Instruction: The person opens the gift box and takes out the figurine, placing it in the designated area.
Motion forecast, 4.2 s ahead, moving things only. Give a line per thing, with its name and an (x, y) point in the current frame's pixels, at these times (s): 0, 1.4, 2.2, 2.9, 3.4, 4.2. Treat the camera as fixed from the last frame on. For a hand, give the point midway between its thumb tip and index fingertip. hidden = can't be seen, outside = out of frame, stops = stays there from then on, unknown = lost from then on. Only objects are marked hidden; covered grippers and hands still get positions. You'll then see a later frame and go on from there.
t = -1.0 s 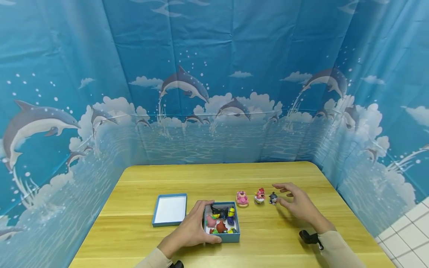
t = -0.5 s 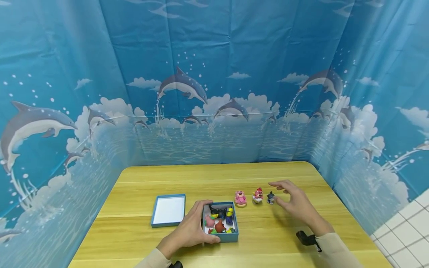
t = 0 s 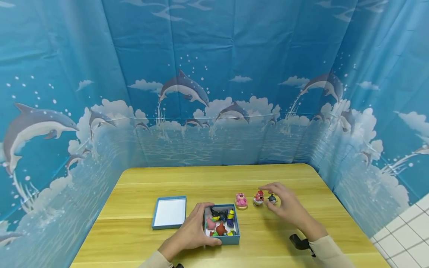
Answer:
right hand: (268, 195) (240, 207) (234, 215) (233, 221) stops

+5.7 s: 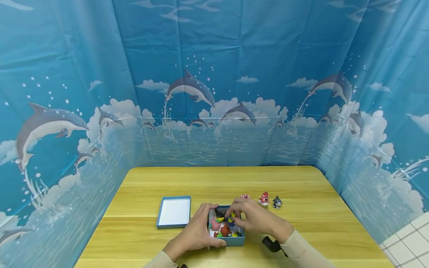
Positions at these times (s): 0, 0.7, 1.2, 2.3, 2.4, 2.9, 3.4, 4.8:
yellow and dark blue figurine: (231, 220) (231, 219) (231, 219) (236, 214) (238, 213) (243, 209) (250, 209) (271, 207)
right hand: (236, 219) (237, 217) (236, 217) (244, 211) (245, 211) (249, 207) (256, 207) (277, 205)

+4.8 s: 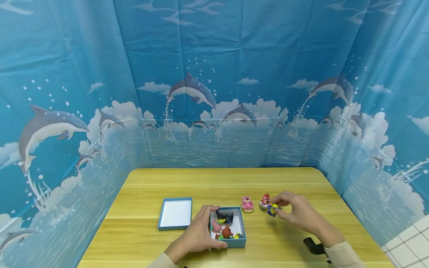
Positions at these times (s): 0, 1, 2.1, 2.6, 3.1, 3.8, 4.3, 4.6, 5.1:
yellow and dark blue figurine: (273, 209) (281, 210) (289, 212) (291, 208) (292, 204) stops
right hand: (279, 207) (287, 209) (294, 211) (297, 207) (299, 203) (299, 203) (298, 202) (297, 202) (295, 201)

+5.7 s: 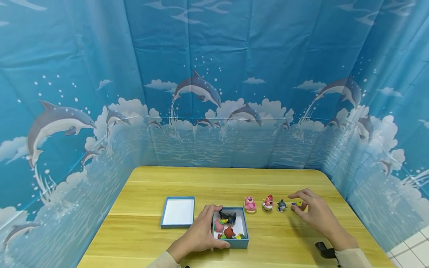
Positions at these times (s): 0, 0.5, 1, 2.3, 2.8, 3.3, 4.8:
right hand: (296, 203) (291, 203) (285, 205) (261, 211) (253, 215) (247, 217) (235, 222)

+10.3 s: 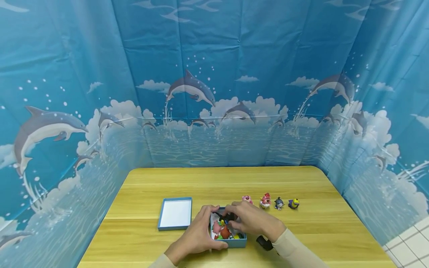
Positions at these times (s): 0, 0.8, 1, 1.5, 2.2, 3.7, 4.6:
black figurine with yellow feet: (228, 218) (228, 216) (228, 216) (228, 215) (229, 214) (231, 210) (236, 207)
right hand: (232, 220) (232, 217) (233, 218) (233, 218) (233, 215) (237, 211) (242, 208)

